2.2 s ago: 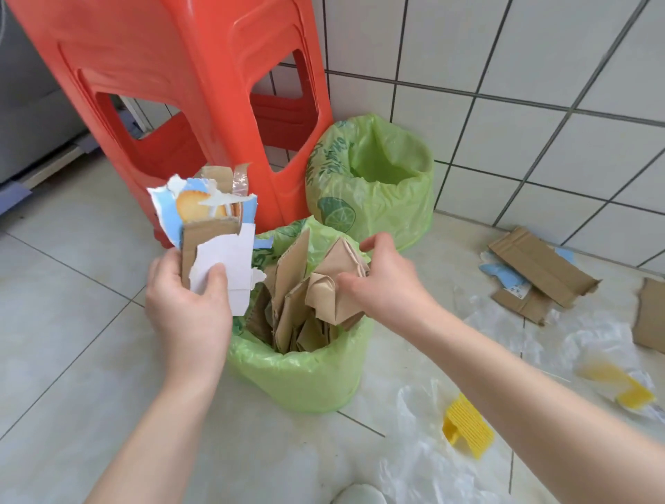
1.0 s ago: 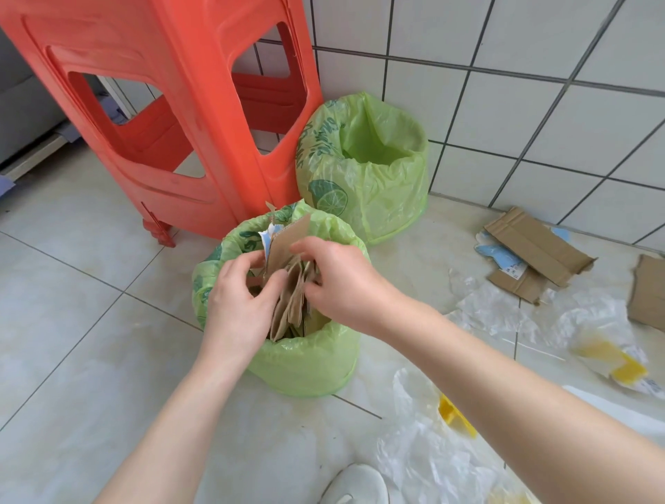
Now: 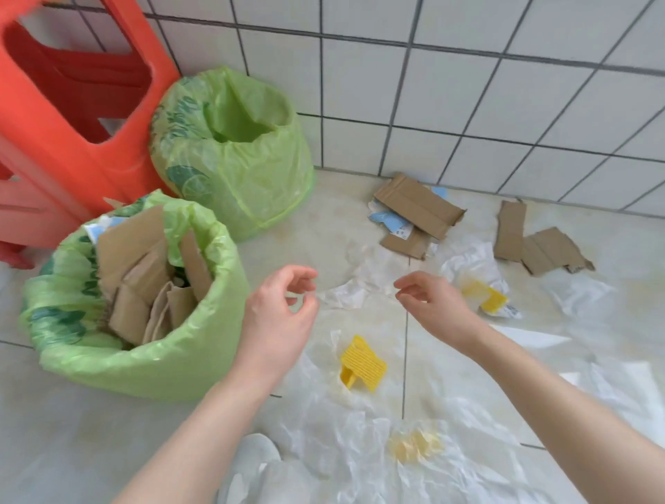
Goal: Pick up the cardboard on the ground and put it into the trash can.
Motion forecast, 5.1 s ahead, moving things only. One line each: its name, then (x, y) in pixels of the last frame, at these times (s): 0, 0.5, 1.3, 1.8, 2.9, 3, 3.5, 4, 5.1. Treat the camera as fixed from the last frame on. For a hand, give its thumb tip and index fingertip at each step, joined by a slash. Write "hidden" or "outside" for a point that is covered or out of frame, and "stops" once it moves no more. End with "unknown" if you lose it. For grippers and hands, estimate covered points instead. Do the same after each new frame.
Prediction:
large rectangular cardboard piece: (419, 205) (419, 205) (419, 205) (422, 203) (396, 247) (403, 237) (399, 212) (405, 227) (387, 217)
narrow cardboard strip: (509, 230) (509, 230) (509, 230) (509, 230) (489, 238) (514, 236) (540, 242) (540, 238) (503, 216)
jagged torn cardboard piece: (555, 251) (555, 251) (555, 251) (555, 251) (555, 251) (555, 251) (540, 258) (535, 257) (494, 222)
left hand: (307, 295)/(316, 275) (410, 288)/(418, 284) (447, 284)/(451, 280) (419, 213)/(432, 198) (420, 236)/(405, 228) (422, 218)/(410, 220) (427, 202)/(398, 195) (426, 220)/(403, 193) (399, 201)/(389, 201)
right hand: (402, 294)/(394, 285) (498, 292)/(495, 278) (527, 264)/(516, 266) (508, 238)/(525, 236) (484, 262)/(501, 252) (502, 252)/(521, 247) (529, 247)/(566, 248) (540, 245)/(571, 246) (498, 212)/(531, 213)

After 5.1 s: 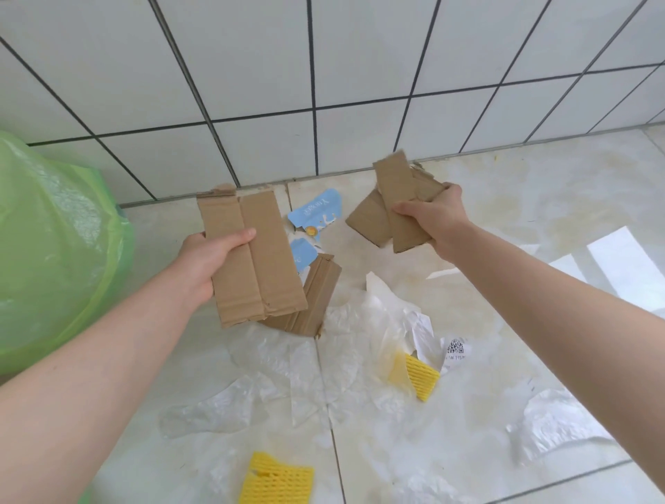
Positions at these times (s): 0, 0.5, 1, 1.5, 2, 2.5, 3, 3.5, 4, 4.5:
large rectangular cardboard piece: (251, 256) (262, 256) (262, 246) (251, 266) (282, 283) (285, 276) (266, 303) (260, 364) (235, 273) (260, 255)
narrow cardboard strip: (401, 202) (327, 205) (321, 199) (348, 234) (340, 270) (347, 265) (362, 265) (368, 291) (328, 228) (311, 223)
jagged torn cardboard piece: (395, 208) (321, 212) (313, 206) (339, 245) (340, 275) (342, 261) (360, 280) (363, 306) (324, 241) (312, 229)
small cardboard piece with label: (309, 298) (309, 298) (309, 298) (309, 298) (318, 312) (328, 326) (337, 341) (350, 371) (321, 302) (319, 285)
blue and white paper scraps: (310, 229) (310, 229) (310, 229) (310, 229) (311, 250) (312, 271) (314, 293) (310, 331) hidden hidden
left hand: (257, 232)/(248, 232) (270, 238)/(266, 243) (268, 230)/(265, 234) (257, 248)/(253, 249) (286, 264)/(282, 266) (289, 254)/(287, 257) (266, 281)/(279, 282) (273, 339)/(278, 336) (235, 259)/(237, 252) (264, 245)/(251, 233)
right hand: (392, 203)/(432, 187) (327, 206)/(333, 204) (318, 198)/(331, 194) (352, 240)/(352, 240) (334, 271)/(337, 270) (334, 265)/(334, 257) (370, 273)/(364, 263) (373, 297)/(368, 286) (333, 236)/(332, 234) (312, 227)/(324, 215)

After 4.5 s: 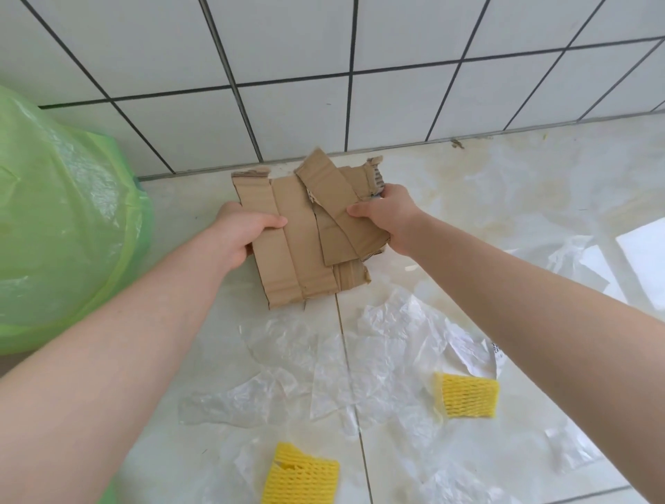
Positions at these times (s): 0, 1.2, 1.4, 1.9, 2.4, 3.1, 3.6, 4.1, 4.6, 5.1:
large rectangular cardboard piece: (286, 237) (304, 288) (332, 312) (299, 387) (316, 444) (384, 481) (411, 445) (394, 411) (410, 400) (348, 374)
narrow cardboard strip: (341, 204) (416, 238) (405, 277) (596, 318) (476, 356) (610, 376) (519, 382) (525, 348) (473, 354) (520, 316)
jagged torn cardboard piece: (347, 211) (408, 250) (410, 282) (595, 333) (477, 372) (606, 391) (523, 392) (530, 359) (484, 358) (528, 334)
small cardboard piece with label: (350, 272) (388, 301) (417, 352) (544, 377) (461, 434) (566, 468) (503, 475) (507, 435) (497, 440) (495, 423)
white paper scrap with QR code: (478, 355) (478, 355) (478, 355) (478, 355) (478, 355) (478, 355) hidden hidden hidden (385, 294)
left hand: (290, 226)/(274, 213) (298, 266)/(308, 265) (325, 288)/(335, 286) (296, 366)/(302, 347) (316, 424)/(315, 397) (386, 459)/(385, 433) (424, 424)/(400, 405) (404, 392)/(383, 374) (423, 383)/(399, 363) (356, 351)/(337, 334)
right hand: (342, 208)/(354, 196) (416, 248)/(411, 244) (409, 291)/(401, 285) (584, 334)/(587, 330) (478, 373)/(478, 357) (610, 400)/(595, 375) (529, 405)/(520, 379) (535, 369)/(532, 345) (477, 361)/(491, 347) (525, 338)/(527, 311)

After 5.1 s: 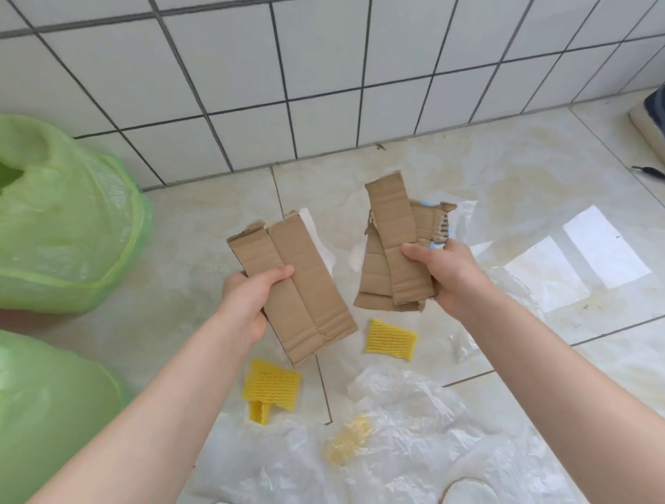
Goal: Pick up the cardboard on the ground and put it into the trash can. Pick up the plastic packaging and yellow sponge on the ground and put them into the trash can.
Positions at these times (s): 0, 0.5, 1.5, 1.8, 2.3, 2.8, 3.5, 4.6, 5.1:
large rectangular cardboard piece: (292, 287) (110, 324) outside outside outside outside outside outside outside
narrow cardboard strip: (399, 238) (236, 233) outside outside outside outside outside outside outside
jagged torn cardboard piece: (405, 249) (243, 246) outside outside outside outside outside outside outside
small cardboard piece with label: (382, 299) (237, 343) outside outside hidden hidden hidden hidden hidden
white paper scrap with QR code: (317, 239) outside hidden hidden hidden hidden outside outside hidden
left hand: (294, 268)/(283, 264) outside outside outside outside outside outside outside outside
right hand: (400, 248)/(407, 237) (233, 254)/(236, 228) outside outside outside outside outside outside outside

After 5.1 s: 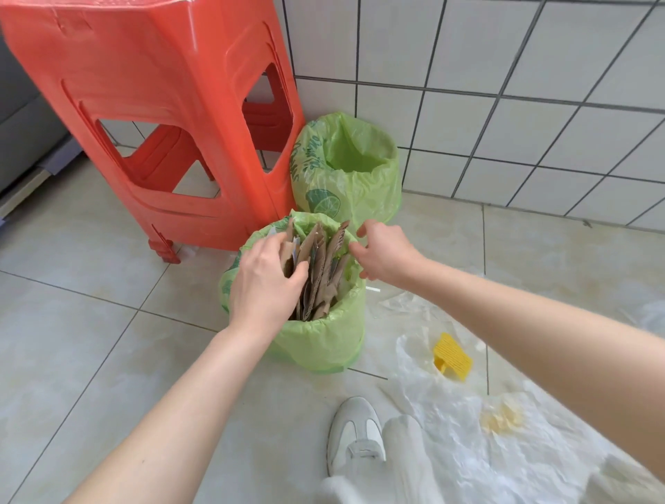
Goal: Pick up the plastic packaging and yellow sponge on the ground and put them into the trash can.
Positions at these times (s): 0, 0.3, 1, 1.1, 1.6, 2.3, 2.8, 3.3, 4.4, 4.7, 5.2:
large rectangular cardboard piece: (291, 260) (279, 247) stops
crumpled translucent plastic packaging: (442, 410) (442, 410) (442, 410) (438, 454) (433, 418) (438, 373) (442, 364) (441, 375) (453, 364) (478, 386) (493, 421)
thin clear plastic wrap: hidden hidden (519, 446) (519, 446) (515, 422) (544, 430) (577, 415) (597, 429) (595, 412) (622, 445) outside
left hand: (302, 258)/(286, 234) (351, 254)/(350, 234) (431, 485)/(457, 466) (421, 477)/(456, 470) (422, 417)/(433, 399) (445, 398)/(444, 391) (441, 357)/(431, 323) (433, 361)/(435, 329) (463, 350)/(447, 347) (495, 362)/(480, 355) (525, 390)/(520, 380)
right hand: (352, 240)/(361, 244) (418, 278)/(413, 267) (501, 503)/(486, 450) outside/(485, 459) (494, 433)/(497, 419) (541, 411)/(541, 413) (598, 417)/(593, 411) (541, 409)/(566, 369) (600, 402)/(613, 402) (627, 428)/(620, 415) outside

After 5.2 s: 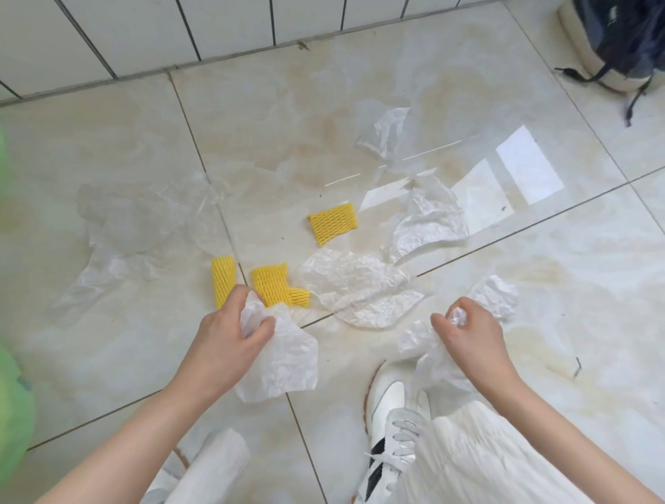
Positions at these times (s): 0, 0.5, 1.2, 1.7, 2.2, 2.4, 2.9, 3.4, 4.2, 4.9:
folded yellow foam net sponge: (271, 284) (271, 284) (268, 282) (215, 294) (130, 314) (106, 304) outside outside outside outside
small yellow foam net sponge: (223, 281) (223, 281) (223, 281) (223, 281) (208, 265) (208, 267) (82, 243) hidden hidden hidden
crumpled translucent plastic packaging: (276, 353) (279, 358) (269, 339) (225, 350) (156, 371) (145, 361) (6, 324) outside outside outside
thin clear plastic wrap: (442, 351) (452, 353) (414, 280) (305, 305) (249, 316) (246, 314) (136, 256) outside outside outside
left hand: (270, 317)/(261, 309) (276, 325)/(279, 279) (262, 310)/(255, 277) (214, 312)/(194, 314) (129, 336)/(114, 305) (108, 330)/(98, 303) outside outside outside outside
right hand: (438, 317)/(450, 324) (440, 330)/(475, 313) (403, 257)/(409, 271) (303, 286)/(307, 287) (225, 311)/(200, 266) (220, 306)/(204, 274) (95, 246)/(106, 235) outside outside outside

